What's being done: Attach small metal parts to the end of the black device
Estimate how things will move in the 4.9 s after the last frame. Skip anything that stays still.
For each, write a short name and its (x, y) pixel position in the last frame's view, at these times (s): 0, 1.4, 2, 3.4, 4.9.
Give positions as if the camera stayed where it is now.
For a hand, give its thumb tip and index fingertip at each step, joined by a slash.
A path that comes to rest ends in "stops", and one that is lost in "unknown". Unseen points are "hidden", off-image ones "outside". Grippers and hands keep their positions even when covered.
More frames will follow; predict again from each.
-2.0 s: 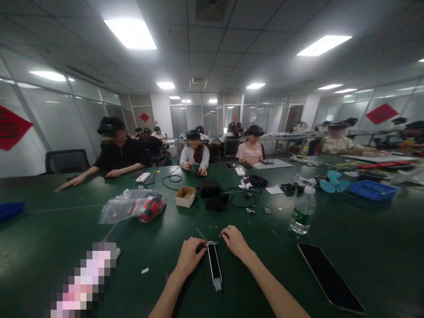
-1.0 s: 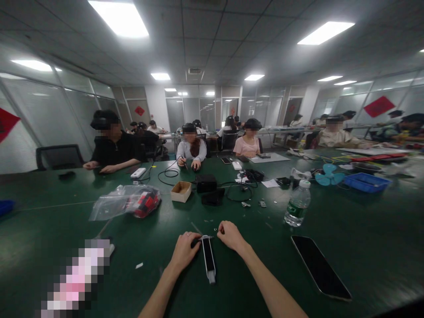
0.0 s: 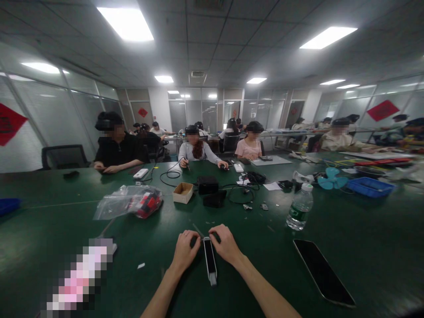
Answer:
right hand: (212, 235)/(209, 235) (216, 238)/(215, 241) (217, 239)/(215, 241) (216, 239)/(214, 242) (258, 209)/(262, 205)

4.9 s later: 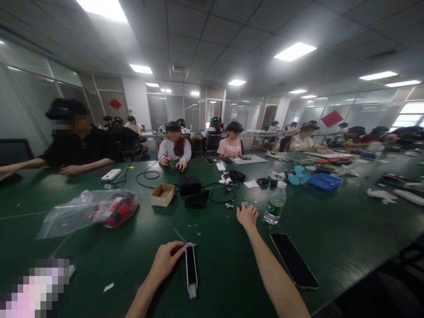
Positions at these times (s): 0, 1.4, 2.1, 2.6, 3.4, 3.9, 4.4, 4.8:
right hand: (239, 208)/(243, 203) (201, 227)/(200, 232) (193, 240)/(191, 244) (189, 244)/(187, 248) (189, 245)/(188, 248) (194, 238)/(194, 242) (199, 243)/(196, 245) (199, 246)/(196, 246)

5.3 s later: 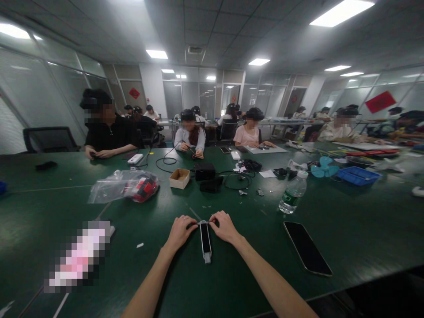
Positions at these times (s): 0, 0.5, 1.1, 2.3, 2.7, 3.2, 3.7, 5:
right hand: (211, 223)/(210, 224) (210, 223)/(209, 224) (219, 217)/(215, 214) (210, 225)/(209, 223) (210, 224)/(210, 224) (210, 224)/(210, 224) (216, 216)/(213, 213) (215, 216)/(212, 217)

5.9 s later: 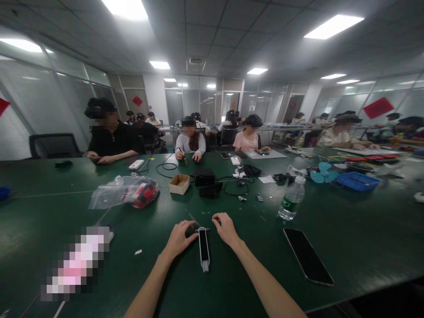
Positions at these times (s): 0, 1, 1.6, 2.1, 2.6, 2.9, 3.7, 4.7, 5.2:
left hand: (198, 234)/(197, 224) (199, 230)/(200, 229) (199, 231)/(200, 229) (191, 230)/(193, 228) (193, 233)/(194, 233) (194, 233)/(195, 233) stops
right hand: (215, 219)/(212, 221) (203, 229)/(201, 229) (203, 230)/(200, 229) (213, 222)/(210, 222) (211, 229)/(209, 229) (210, 229)/(208, 230) (209, 230)/(208, 231) (236, 209)/(234, 205) (244, 203)/(244, 200)

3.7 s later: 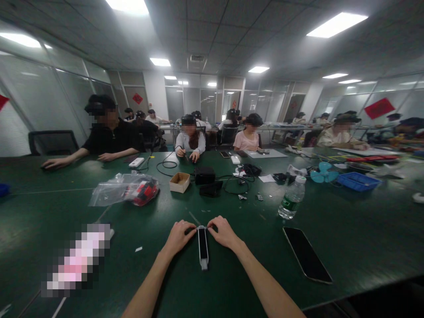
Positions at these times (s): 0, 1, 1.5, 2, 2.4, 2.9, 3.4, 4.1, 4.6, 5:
small silver metal bracket: (242, 197) (242, 197) (242, 199) (249, 199) (227, 208) (199, 226) (185, 226) (190, 233) stops
left hand: (196, 229)/(197, 229) (196, 228)/(196, 226) (196, 230)/(197, 229) (194, 227)/(196, 226) (190, 224)/(193, 221) (198, 225)/(200, 224) (186, 219)/(188, 219) (190, 227)/(192, 227) stops
right hand: (209, 228)/(208, 229) (236, 208)/(235, 204) (244, 202)/(244, 199) (251, 201)/(252, 200) (231, 208)/(231, 208) (204, 227)/(203, 227) (210, 224)/(207, 222) (209, 229)/(207, 230) stops

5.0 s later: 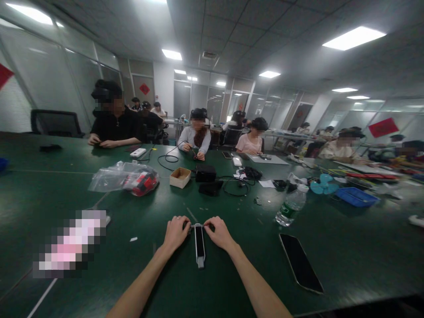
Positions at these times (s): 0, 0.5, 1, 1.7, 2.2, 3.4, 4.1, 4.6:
right hand: (206, 226)/(204, 227) (209, 223)/(207, 223) (243, 208)/(242, 205) (243, 199)/(242, 200) (231, 201)/(229, 202) (202, 218)/(198, 216) (209, 224)/(206, 226) (208, 225)/(206, 226)

